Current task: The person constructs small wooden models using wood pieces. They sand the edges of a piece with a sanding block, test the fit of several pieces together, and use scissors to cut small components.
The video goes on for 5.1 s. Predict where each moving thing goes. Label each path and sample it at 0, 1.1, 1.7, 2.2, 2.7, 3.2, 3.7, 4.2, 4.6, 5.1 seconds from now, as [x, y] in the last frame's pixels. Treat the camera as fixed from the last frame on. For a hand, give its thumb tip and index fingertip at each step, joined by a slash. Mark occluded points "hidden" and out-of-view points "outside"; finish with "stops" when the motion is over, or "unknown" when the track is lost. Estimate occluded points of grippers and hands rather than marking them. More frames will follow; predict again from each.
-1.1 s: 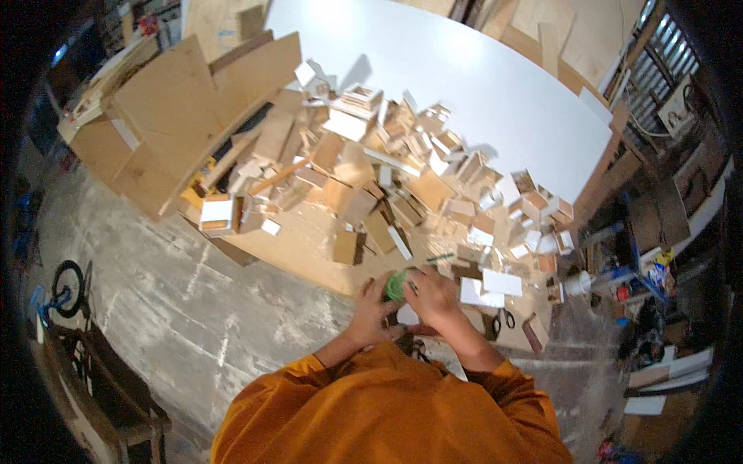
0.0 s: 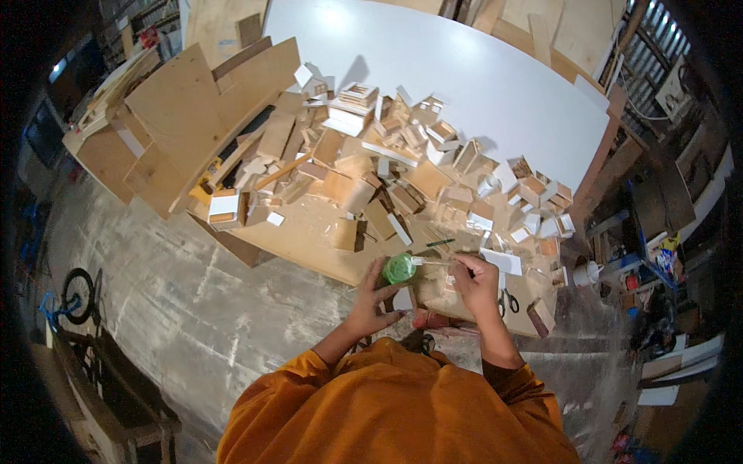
small plywood block with white face: [403, 300] [401, 326] [404, 329] [402, 330] [403, 330] [404, 329] [404, 330] [394, 301] [351, 242] [369, 243]
thin wooden glue applicator stick: [435, 262] [491, 270] [488, 250] [487, 247] [486, 244] [490, 239] [488, 238] [492, 234] [505, 237] [515, 245]
left hand: [399, 314]/[403, 284] [399, 326]/[411, 312] [404, 331]/[415, 316] [401, 332]/[411, 317] [402, 332]/[412, 316] [405, 330]/[415, 315] [406, 331]/[414, 316] [399, 313]/[394, 288] [365, 256]/[353, 235] [363, 261]/[345, 232]
right hand: [451, 266]/[450, 255] [508, 272]/[502, 264] [509, 249]/[502, 236] [505, 247]/[495, 237] [502, 245]/[495, 231] [505, 234]/[503, 225] [499, 240]/[498, 229] [511, 234]/[508, 223] [527, 238]/[520, 229] [537, 246]/[529, 238]

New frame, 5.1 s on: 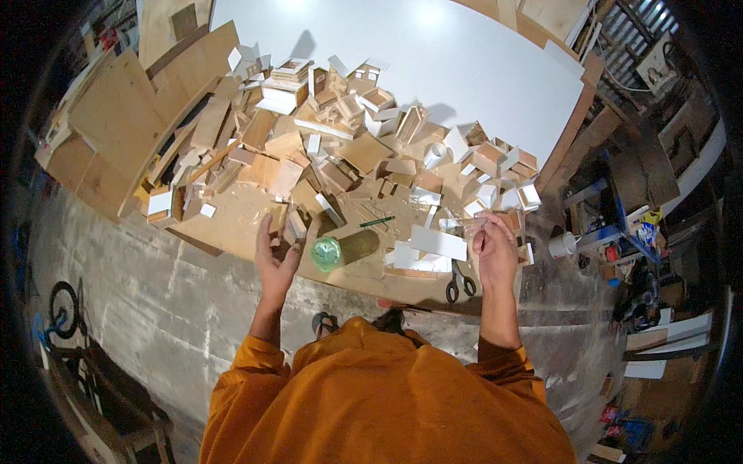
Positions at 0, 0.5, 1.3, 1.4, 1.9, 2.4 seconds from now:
thin wooden glue applicator stick: [462, 222] [457, 201] [428, 201] [427, 204] [418, 227] [417, 217]
left hand: [292, 247]/[270, 219] [395, 273]/[398, 272] [419, 241]/[419, 262] [418, 241]/[419, 262] [420, 243]/[424, 262] [421, 242]/[426, 258]
right hand: [489, 223]/[479, 213] [481, 197]/[470, 189] [451, 190]/[439, 185] [448, 192]/[436, 187] [435, 219]/[427, 209] [433, 214]/[424, 203]

